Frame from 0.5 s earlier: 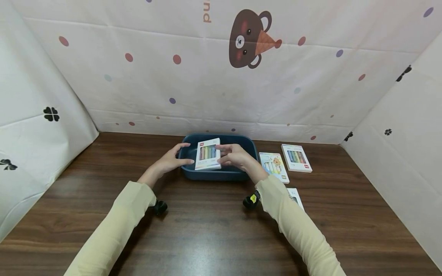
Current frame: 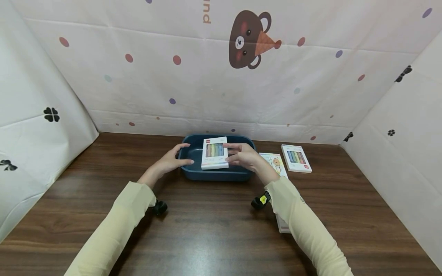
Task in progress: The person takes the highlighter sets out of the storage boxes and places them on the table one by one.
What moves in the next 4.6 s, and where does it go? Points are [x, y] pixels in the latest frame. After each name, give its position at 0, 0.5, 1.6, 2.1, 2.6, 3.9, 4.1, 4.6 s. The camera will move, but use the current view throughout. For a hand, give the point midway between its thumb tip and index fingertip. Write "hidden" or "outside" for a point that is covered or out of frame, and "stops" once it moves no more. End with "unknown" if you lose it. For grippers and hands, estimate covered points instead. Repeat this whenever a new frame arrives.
white boxed highlighter set: [215, 153] [222, 153] [242, 155] [250, 162] [255, 170] [263, 187] [263, 190] [261, 200]
right hand: [225, 153] [233, 154] [254, 157] [263, 164] [268, 171] [277, 190] [277, 193] [275, 203]

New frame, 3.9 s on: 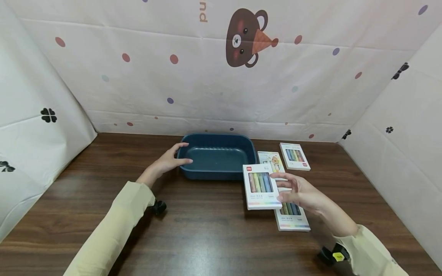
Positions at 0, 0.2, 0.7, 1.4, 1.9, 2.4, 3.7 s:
white boxed highlighter set: [261, 186] [262, 188] [259, 198] [255, 204] [251, 204] [249, 203] hidden
right hand: [275, 188] [275, 191] [273, 201] [269, 206] [265, 206] [262, 204] unknown

